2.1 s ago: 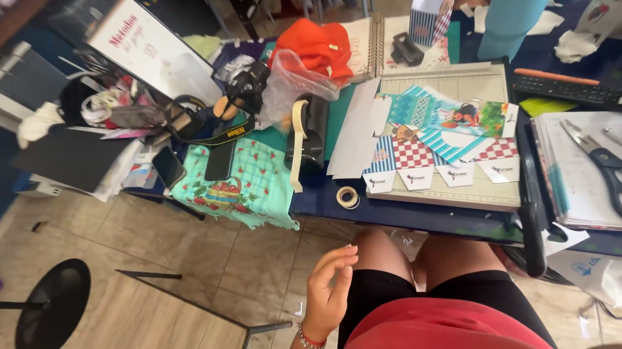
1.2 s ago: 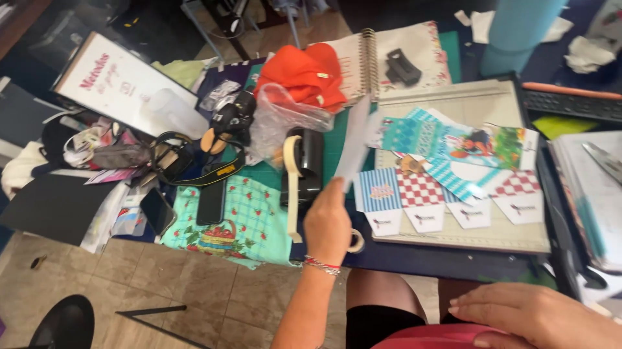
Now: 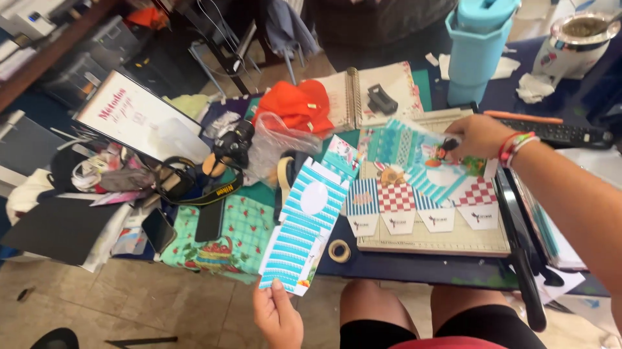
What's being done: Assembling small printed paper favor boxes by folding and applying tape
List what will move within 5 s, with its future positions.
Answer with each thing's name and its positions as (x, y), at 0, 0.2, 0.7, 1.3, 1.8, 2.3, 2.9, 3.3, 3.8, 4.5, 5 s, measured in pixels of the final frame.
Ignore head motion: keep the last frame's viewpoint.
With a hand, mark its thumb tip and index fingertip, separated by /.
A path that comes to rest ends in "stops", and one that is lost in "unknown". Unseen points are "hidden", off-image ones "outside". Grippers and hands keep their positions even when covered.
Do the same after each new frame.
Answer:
teal wave-striped box template with white circle: (302, 223) (299, 225) (290, 226) (276, 234) (268, 238) (267, 241) (233, 252) (183, 283) (267, 258) (372, 260) (402, 264)
teal Moana printed paper strip: (325, 211) (322, 212) (310, 213) (298, 221) (291, 223) (291, 225) (268, 226) (222, 254) (317, 223) (498, 182) (488, 193)
bunch of Moana print and teal striped cutouts: (428, 157) (434, 149) (436, 127) (490, 67) (449, 113) (441, 139) (443, 145) hidden hidden (437, 157) (437, 157)
left hand: (276, 285)/(272, 271) (274, 285)/(270, 271) (266, 288)/(259, 273) (257, 292)/(251, 276) (251, 295)/(245, 283) (250, 298)/(241, 282) (230, 307)/(226, 289) (204, 330)/(200, 312) (256, 305)/(259, 284) (322, 293)/(330, 278) (353, 301)/(356, 284)
right hand: (449, 160)/(444, 145) (455, 148)/(459, 141) (468, 130)/(473, 132) (529, 81)/(544, 80) (480, 133)/(484, 137) (466, 151)/(461, 154) (469, 152)/(467, 157) unknown

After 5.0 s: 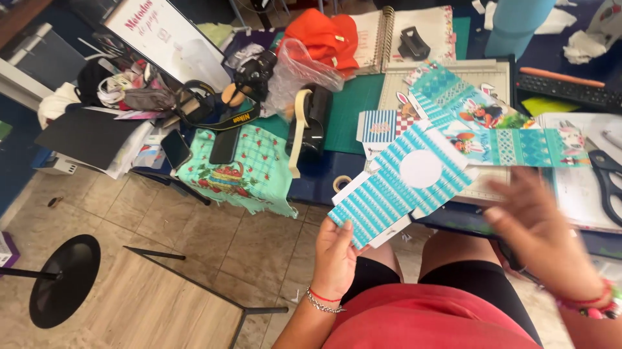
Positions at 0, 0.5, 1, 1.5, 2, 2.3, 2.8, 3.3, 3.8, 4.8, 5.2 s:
teal wave-striped box template with white circle: (400, 185) (425, 204) (438, 211) (443, 226) (442, 226) (414, 218) (418, 223) (412, 226) (412, 232) (430, 239) (429, 239)
left hand: (349, 221)/(354, 209) (355, 228)/(364, 218) (394, 232)/(373, 198) (396, 238)/(382, 202) (405, 251)/(384, 211) (397, 245)/(378, 208) (407, 254)/(397, 231) (406, 257)/(396, 232) (402, 256)/(399, 249) (413, 276)/(407, 282) (413, 278)/(399, 284)
right hand: (496, 212)/(513, 170) (464, 214)/(464, 233) (470, 223)/(479, 260) (448, 248)/(441, 211) (447, 244)/(439, 231) (447, 258)/(462, 215) (438, 261)/(442, 232) (438, 261)/(442, 230) (434, 257)/(439, 246) (431, 267)/(438, 287) (431, 268)/(440, 287)

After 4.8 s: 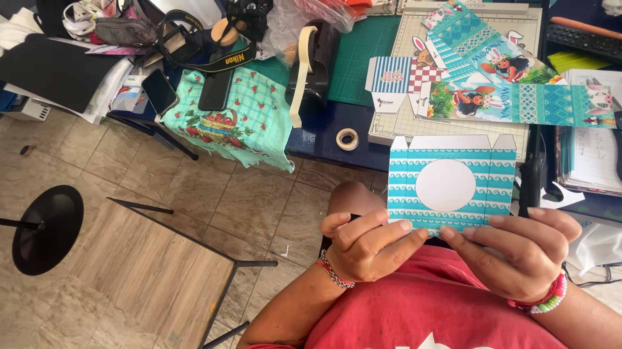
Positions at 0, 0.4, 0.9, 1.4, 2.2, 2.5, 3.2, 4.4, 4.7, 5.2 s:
teal wave-striped box template with white circle: (449, 192) (448, 192) (446, 194) (436, 197) (441, 220) (444, 227) (442, 228) (439, 189) (444, 188) (452, 189)
left hand: (427, 230)/(422, 235) (427, 231)/(412, 237) (427, 230)/(416, 238) (429, 227)/(413, 233) (430, 221)/(422, 213) (432, 225)/(423, 223) (427, 223)/(430, 227) (414, 224)/(412, 202) (426, 231)/(420, 203) (424, 222)/(422, 209)
right hand: (445, 222)/(452, 242) (444, 223)/(453, 242) (447, 225)/(451, 241) (444, 222)/(449, 238) (459, 230)/(465, 218) (457, 236)/(462, 230) (459, 238)/(456, 230) (460, 233)/(461, 211) (455, 226)/(464, 211) (458, 226)/(473, 220)

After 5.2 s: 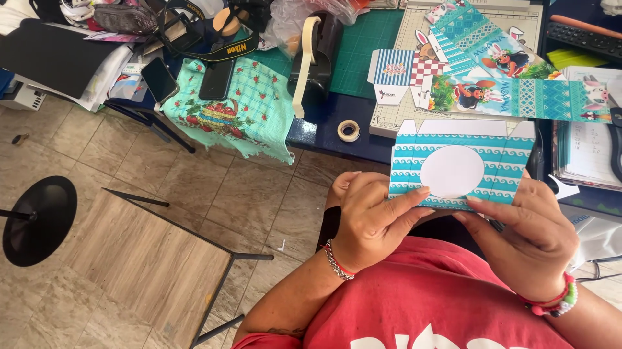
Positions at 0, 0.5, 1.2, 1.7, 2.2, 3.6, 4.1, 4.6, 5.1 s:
teal wave-striped box template with white circle: (455, 174) (457, 187) (455, 188) (449, 185) (455, 190) (426, 196) (426, 190) (429, 184) (429, 194)
left hand: (427, 207)/(426, 193) (434, 216)/(431, 216) (429, 227)/(419, 218) (417, 220)/(412, 219) (406, 221)/(416, 224) (432, 214)/(426, 225) (429, 213)/(423, 222) (435, 218)/(431, 219) (435, 218)/(426, 222)
right hand: (459, 212)/(475, 205) (465, 223)/(482, 225) (467, 220)/(478, 223) (461, 227)/(475, 218) (463, 229)/(478, 224) (460, 234)/(471, 217) (481, 235)/(509, 206) (468, 220)/(470, 211) (482, 211)/(469, 218)

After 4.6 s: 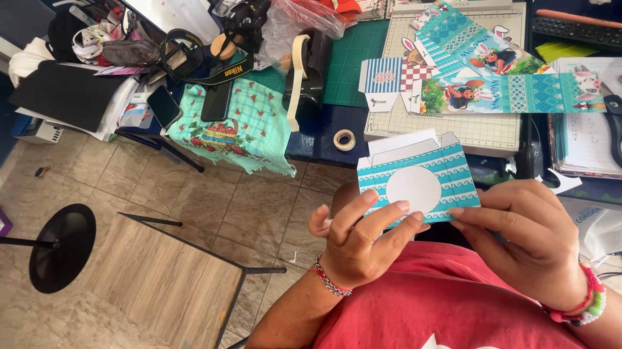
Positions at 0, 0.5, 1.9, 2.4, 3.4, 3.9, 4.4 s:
teal wave-striped box template with white circle: (416, 187) (418, 196) (439, 192) (447, 189) (430, 200) (403, 198) (402, 198)
left hand: (424, 220)/(420, 221) (425, 220)/(416, 224) (382, 242)/(374, 207) (395, 240)/(391, 220) (384, 222)/(388, 226) (401, 219)/(404, 226) (399, 222)/(402, 226)
right hand: (459, 219)/(458, 211) (471, 210)/(459, 217) (488, 224)/(493, 220) (498, 218)/(501, 220) (479, 223)/(486, 219) (457, 241)/(474, 219) (458, 239)/(457, 220)

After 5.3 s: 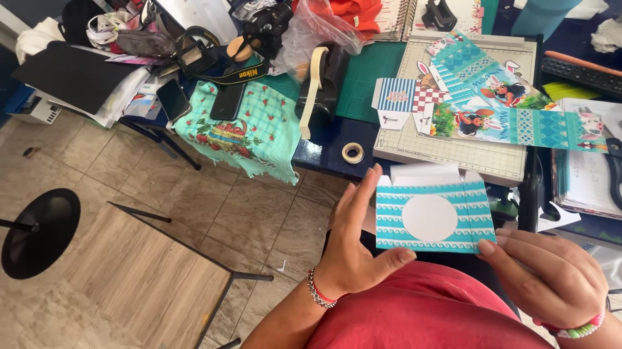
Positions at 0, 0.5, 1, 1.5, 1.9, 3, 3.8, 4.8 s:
teal wave-striped box template with white circle: (431, 215) (433, 217) (434, 223) (432, 225) (430, 227) (430, 233) (421, 231) (429, 227)
left hand: (412, 255)/(373, 173) (404, 239)/(379, 190) (407, 241)/(408, 217) (416, 252)/(412, 228) (410, 249)/(412, 236) (428, 257)/(426, 228) (424, 255)/(434, 240) (429, 233)/(425, 228)
right hand: (495, 243)/(486, 244) (490, 256)/(484, 253) (483, 242)/(490, 216) (481, 231)/(488, 199) (483, 228)/(479, 206) (445, 226)/(443, 194) (450, 240)/(436, 215) (455, 243)/(445, 223)

